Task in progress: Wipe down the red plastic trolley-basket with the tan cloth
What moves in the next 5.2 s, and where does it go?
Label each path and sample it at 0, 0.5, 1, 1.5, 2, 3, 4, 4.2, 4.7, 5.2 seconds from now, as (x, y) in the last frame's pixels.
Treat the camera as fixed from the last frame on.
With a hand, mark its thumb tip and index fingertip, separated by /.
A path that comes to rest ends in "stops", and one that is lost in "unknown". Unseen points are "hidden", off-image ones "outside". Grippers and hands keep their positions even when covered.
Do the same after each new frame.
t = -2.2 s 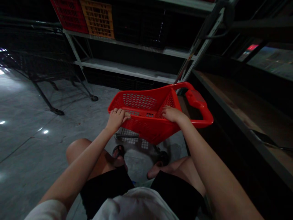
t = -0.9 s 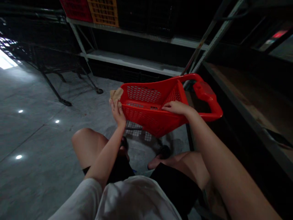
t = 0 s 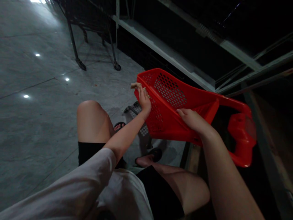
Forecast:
red plastic trolley-basket: (179, 110) (180, 102) (180, 106) (180, 105) (180, 106) (191, 112) (194, 97) (192, 90) (197, 83) (190, 80)
tan cloth: (136, 86) (171, 124) (162, 121) (160, 105) (140, 87) (160, 104) (161, 93) (165, 92) (183, 105) (178, 97)
left hand: (144, 89)/(139, 83) (176, 138)/(179, 123) (162, 138)/(168, 130) (164, 121)/(165, 108) (137, 88)/(135, 78) (159, 105)/(155, 106) (166, 88)/(161, 91) (170, 86)/(165, 89) (185, 105)/(184, 103) (179, 97)/(179, 97)
right hand: (177, 110)/(174, 116) (181, 105)/(179, 111) (181, 105)/(179, 112) (180, 109)/(179, 116) (178, 112)/(174, 117) (211, 124)/(206, 121) (184, 107)/(177, 110) (189, 102)/(183, 104) (194, 105)/(194, 100) (198, 108)/(195, 103)

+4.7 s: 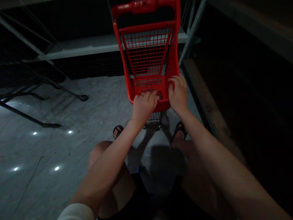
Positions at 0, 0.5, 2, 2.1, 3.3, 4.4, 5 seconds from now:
red plastic trolley-basket: (149, 58) (138, 62) (137, 63) (137, 62) (135, 66) (123, 71) (113, 74)
tan cloth: (157, 97) (143, 94) hidden (149, 111) hidden (145, 115) (159, 98)
left hand: (158, 96)/(157, 92) (142, 94)/(145, 93) (145, 99)/(143, 103) (146, 98)/(142, 103) (153, 106)/(150, 104) (148, 106)/(145, 105) (150, 108)/(148, 104)
right hand: (170, 85)/(166, 78) (177, 82)/(169, 79) unknown

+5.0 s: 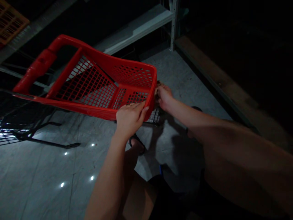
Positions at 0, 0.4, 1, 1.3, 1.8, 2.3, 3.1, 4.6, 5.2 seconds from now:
red plastic trolley-basket: (98, 86) (92, 87) (87, 88) (91, 91) (96, 91) (104, 97) (109, 96) (111, 90) (107, 93)
tan cloth: (157, 93) (145, 112) (140, 95) (150, 89) (157, 74) (150, 95) (144, 91) (179, 68) (172, 75)
left hand: (148, 107)/(146, 104) (112, 106)/(114, 100) (125, 106)/(124, 108) (89, 107)/(88, 101) (98, 101)/(103, 104) (116, 108)/(118, 110) (111, 106)/(114, 109) (130, 93)/(127, 97) (124, 97)/(120, 100)
right hand: (155, 87)/(157, 88) (145, 105)/(146, 101) (138, 112)/(124, 100) (151, 97)/(144, 90) (148, 89)/(143, 88) (129, 107)/(125, 103) (144, 102)/(135, 101) (174, 78)/(176, 70) (171, 80)/(176, 71)

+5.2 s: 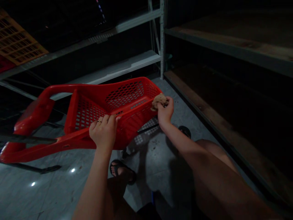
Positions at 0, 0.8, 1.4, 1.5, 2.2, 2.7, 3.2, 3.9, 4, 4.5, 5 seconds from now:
red plastic trolley-basket: (105, 113) (105, 114) (105, 114) (104, 115) (102, 114) (96, 116) (102, 110) (102, 105) (101, 105) (105, 105) (106, 107)
tan cloth: (159, 101) (158, 105) (129, 136) (136, 130) (129, 124) (144, 103) (105, 134) (117, 115) (125, 107) (111, 139) (121, 124)
left hand: (119, 117)/(116, 119) (119, 118)/(115, 119) (119, 118)/(115, 118) (119, 118)/(115, 118) (117, 118)/(118, 113) (61, 147)/(32, 144) (63, 134)/(69, 139) (81, 121)/(80, 125) (82, 121)/(80, 125) (79, 124)/(76, 131) (70, 127)/(69, 134)
right hand: (158, 104)/(162, 98) (157, 104)/(161, 102) (128, 131)/(130, 129) (136, 121)/(138, 121) (128, 125)/(129, 120) (142, 103)/(145, 100) (109, 137)/(107, 131) (117, 123)/(116, 118) (126, 113)/(126, 108) (110, 147)/(107, 144) unknown

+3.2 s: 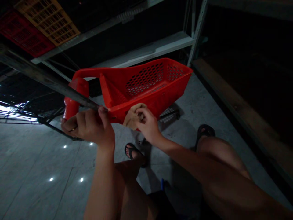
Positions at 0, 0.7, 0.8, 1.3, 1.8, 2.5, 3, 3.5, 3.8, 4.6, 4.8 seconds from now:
red plastic trolley-basket: (135, 92) (137, 86) (136, 85) (139, 86) (139, 89) (139, 91) (138, 93) (140, 92) (141, 87) (133, 83) (129, 79)
tan cloth: (134, 116) (147, 100) (155, 93) (137, 123) (148, 110) (162, 93) (152, 118) (166, 95) (143, 119) (143, 94) (154, 76)
left hand: (102, 109)/(104, 115) (118, 99)/(115, 104) (119, 99)/(115, 103) (116, 102)/(112, 108) (109, 103)/(105, 110) (108, 105)/(105, 111) (102, 109)/(101, 118) (108, 107)/(106, 114) (121, 99)/(119, 102) (96, 99)/(115, 104) (131, 94)/(138, 91)
right hand: (137, 120)/(137, 114) (145, 108)/(146, 102) (154, 99)/(156, 94) (136, 129)/(135, 126) unknown

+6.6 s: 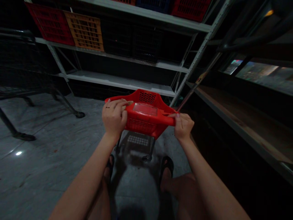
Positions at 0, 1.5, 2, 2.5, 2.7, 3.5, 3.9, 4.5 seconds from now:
red plastic trolley-basket: (144, 113) (146, 114) (152, 115) (155, 112) (155, 112) (153, 109) (152, 107) (150, 112)
tan cloth: (127, 105) (130, 117) (144, 125) (146, 129) (152, 135) (163, 115) (163, 114) (136, 112)
left hand: (127, 110)/(132, 105) (134, 116)/(137, 113) (148, 122)/(148, 116) (146, 117)/(149, 121) (154, 122)/(156, 125) (161, 118)/(162, 116) (161, 117)/(161, 114) (138, 111)/(139, 112)
right hand: (177, 114)/(167, 118) (165, 108)/(161, 112) (177, 108)/(170, 109) (162, 114)/(159, 121) (169, 118)/(167, 126) (175, 116)/(176, 125) (173, 113)/(173, 120) (172, 111)/(172, 116)

